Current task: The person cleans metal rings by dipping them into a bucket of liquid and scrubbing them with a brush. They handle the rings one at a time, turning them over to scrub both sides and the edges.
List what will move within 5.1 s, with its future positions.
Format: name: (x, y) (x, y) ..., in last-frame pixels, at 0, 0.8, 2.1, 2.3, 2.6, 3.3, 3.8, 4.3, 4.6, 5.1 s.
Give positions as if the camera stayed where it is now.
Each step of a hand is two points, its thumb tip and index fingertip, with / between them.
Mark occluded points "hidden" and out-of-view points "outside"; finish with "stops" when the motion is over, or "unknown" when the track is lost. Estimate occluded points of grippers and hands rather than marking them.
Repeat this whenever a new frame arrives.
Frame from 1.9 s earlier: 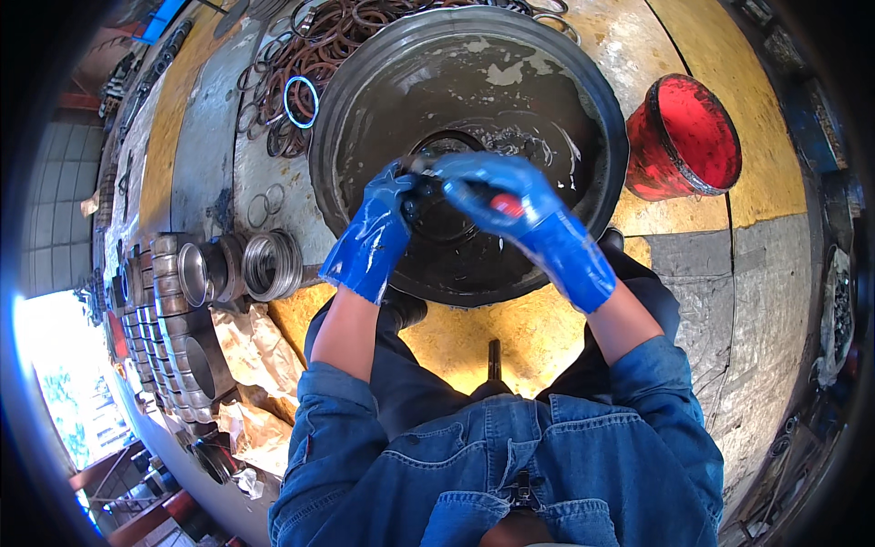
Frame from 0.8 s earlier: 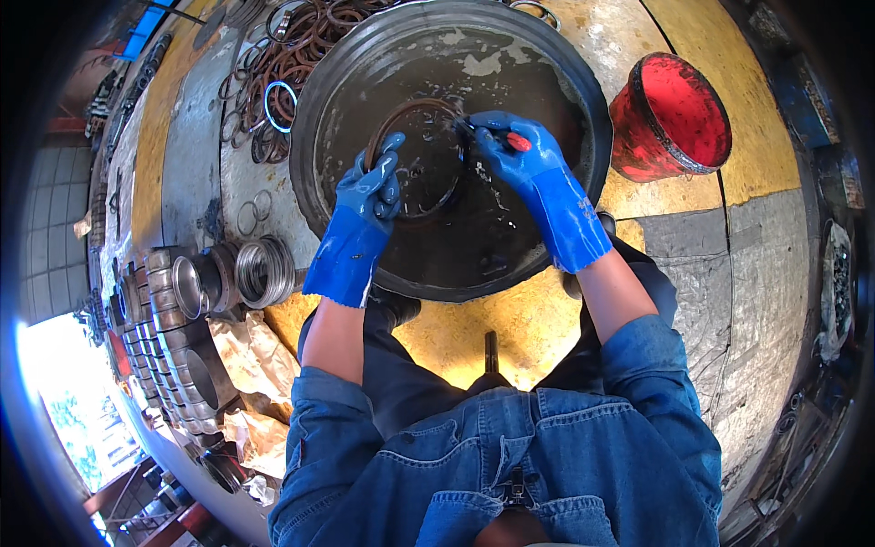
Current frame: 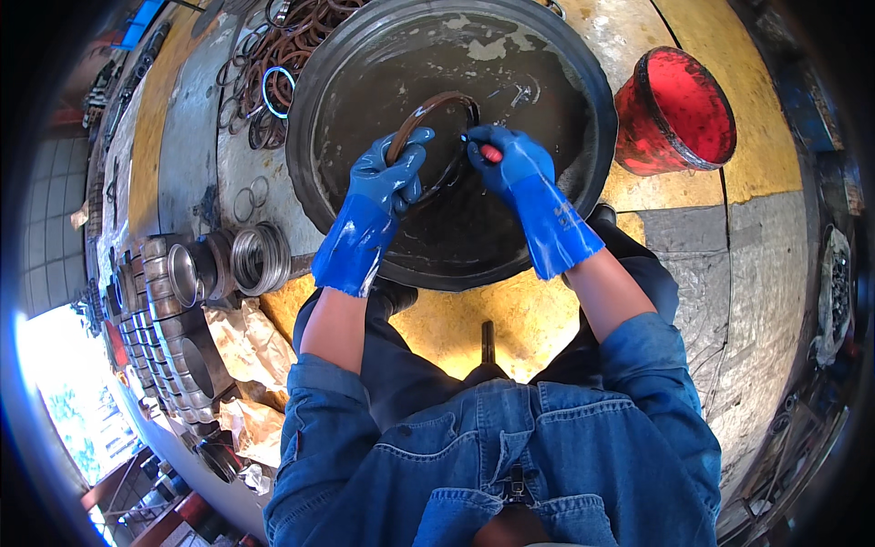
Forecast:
black brush with red-tipped handle: (479, 148) (465, 161) (506, 146) (504, 164) (514, 141) (505, 133) (526, 146) (483, 148) (462, 183) (484, 155)
rusty brown metal ring: (432, 150) (427, 152) (420, 144) (423, 145) (462, 171) (453, 163) (415, 138) (426, 137) (432, 140) (411, 120)
left hand: (418, 154)/(421, 138) (410, 151)/(411, 136) (392, 143)/(401, 127) (404, 144)/(411, 130) (446, 182)/(473, 155) (435, 163)/(438, 159) (379, 144)/(390, 127) (399, 143)/(407, 128) (401, 145)/(409, 131) (338, 137)/(354, 118)
right hand: (475, 147)/(476, 133) (467, 164)/(466, 151) (491, 151)/(490, 154) (494, 163)/(498, 172) (504, 144)/(499, 138) (484, 133)/(478, 131) (517, 141)/(511, 135) (470, 151)/(475, 146) (444, 174)/(440, 174) (469, 146)/(461, 154)

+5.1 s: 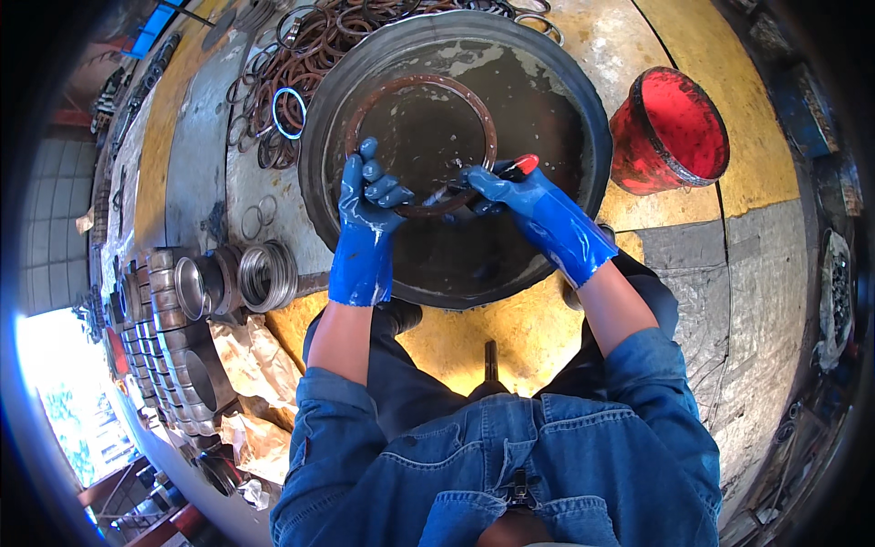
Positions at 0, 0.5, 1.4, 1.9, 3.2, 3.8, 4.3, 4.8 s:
black brush with red-tipped handle: (489, 179) (486, 194) (477, 190) (539, 135) (597, 126) (585, 129) (587, 126) (565, 128)
rusty brown metal ring: (421, 145) (465, 189) (431, 166) (409, 145) outside hidden hidden hidden
left hand: (351, 159)/(367, 141) (463, 212)/(463, 179) (404, 160)/(409, 158) (346, 148)/(364, 140) (311, 14)/(328, 12) (407, 165)/(385, 158) (423, 174)/(416, 161) (378, 179)/(375, 179)
right hand: (476, 171)/(468, 179) (491, 197)/(489, 189) (462, 188)/(462, 191) (520, 135)/(515, 134) (589, 111)/(578, 110) (584, 110)/(569, 112) (581, 110)/(568, 110) (554, 121)/(550, 125)

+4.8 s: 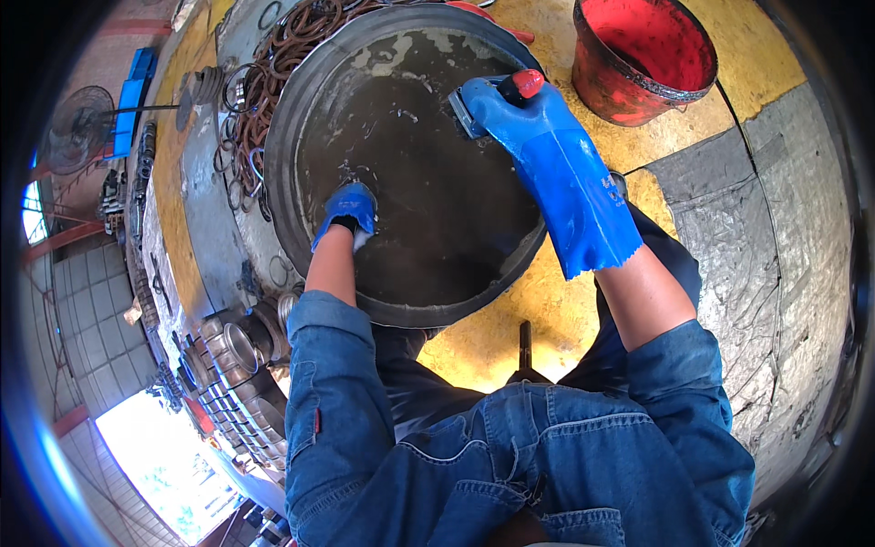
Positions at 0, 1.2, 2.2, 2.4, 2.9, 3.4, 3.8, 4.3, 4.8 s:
black brush with red-tipped handle: (492, 100) (388, 212) (446, 149) (477, 136) (419, 155) (446, 282) (474, 230) (445, 122) (468, 149)
rusty brown metal ring: hidden (397, 240) (410, 209) (413, 198) (402, 206) (406, 224) (403, 219) (394, 209) (371, 195)
left hand: (364, 203)/(363, 203) (373, 230)/(374, 214) (410, 225)/(399, 206) (406, 220)/(398, 206) (370, 193)/(390, 184) (380, 211)/(392, 193) (373, 204)/(383, 197) (325, 208)/(348, 198) (305, 208)/(328, 195)
right hand: (475, 99)/(477, 103) (371, 230)/(370, 215) (432, 146)/(439, 154) (465, 142)/(475, 143) (397, 171)/(396, 163) (443, 271)/(425, 259) (476, 231)/(470, 220) (464, 119)/(458, 117) (458, 147)/(451, 148)

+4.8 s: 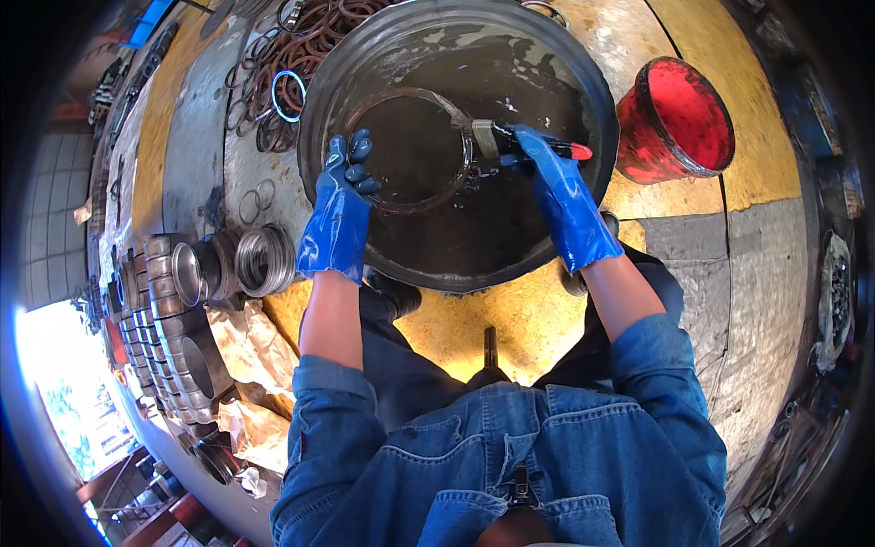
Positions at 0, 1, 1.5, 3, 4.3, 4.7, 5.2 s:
black brush with red-tipped handle: (524, 142) (471, 186) (497, 135) (456, 172) (465, 164) (464, 179) (473, 155)
rusty brown metal ring: (409, 150) (401, 159) (418, 174) (430, 173) (432, 158) stops
left hand: (339, 137)/(365, 135) (354, 138)/(374, 133) (376, 149)/(397, 152) (402, 154)/(418, 160) (414, 149)/(425, 152) stops
right hand: (518, 137)/(506, 136) (459, 181)/(457, 182) (510, 145)/(500, 146) (470, 171)/(450, 146) (460, 163)/(458, 142) (452, 186)/(449, 188) (472, 159)/(471, 142)

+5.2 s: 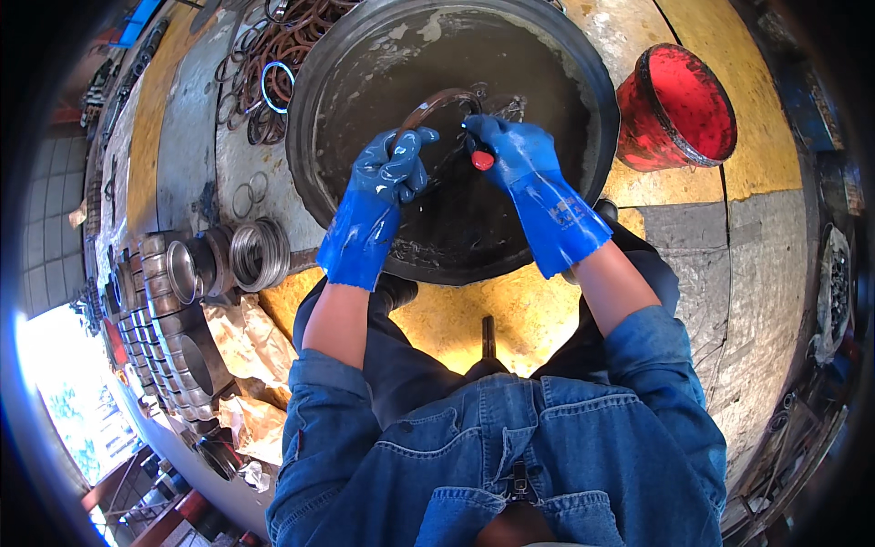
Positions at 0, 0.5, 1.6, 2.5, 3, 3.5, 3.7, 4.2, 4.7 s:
black brush with red-tipped handle: (474, 141) (466, 174) (483, 164) (500, 141) (474, 147) (474, 140) (483, 145) (476, 143) (470, 173)
rusty brown metal ring: (437, 141) (445, 138) (458, 166) (416, 153) (428, 138) (432, 140) (438, 139) (437, 145) (440, 137)
left hand: (413, 135)/(428, 140) (406, 135)/(423, 136) (449, 181)/(451, 159) (390, 140)/(396, 129) (412, 134)/(420, 125) (417, 136)/(425, 131) stops
right hand: (474, 144)/(472, 127) (450, 166)/(440, 166) (487, 153)/(489, 149) (487, 139)/(493, 140) (463, 153)/(466, 147) (474, 139)/(466, 117) (473, 152)/(474, 147) (474, 138)/(472, 126) (447, 167)/(446, 170)

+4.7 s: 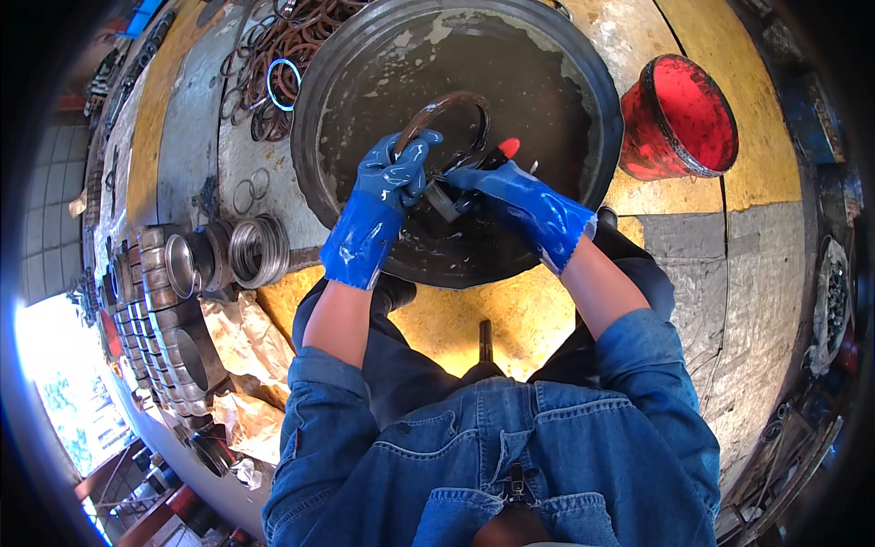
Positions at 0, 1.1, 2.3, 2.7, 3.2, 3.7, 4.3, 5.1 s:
black brush with red-tipped handle: (470, 178) (485, 167) (461, 175) (469, 154) (480, 155) (518, 152) (471, 173) (455, 154)
rusty brown metal ring: (442, 142) (455, 152) (437, 137) (432, 144) (427, 143) (450, 148) (427, 157) (442, 161)
left hand: (422, 144)/(433, 137) (445, 164)/(439, 150) (401, 136)/(414, 137) (400, 131)/(413, 132) (396, 137)/(414, 136) (447, 151)/(452, 145) (416, 156)/(416, 143) (405, 150)/(410, 142)
right hand: (447, 172)/(447, 175) (486, 162)/(482, 149) (442, 171)/(436, 172) (475, 150)/(470, 130) (465, 160)/(473, 162) (506, 149)/(503, 154) (454, 188)/(455, 192) (434, 150)/(429, 129)

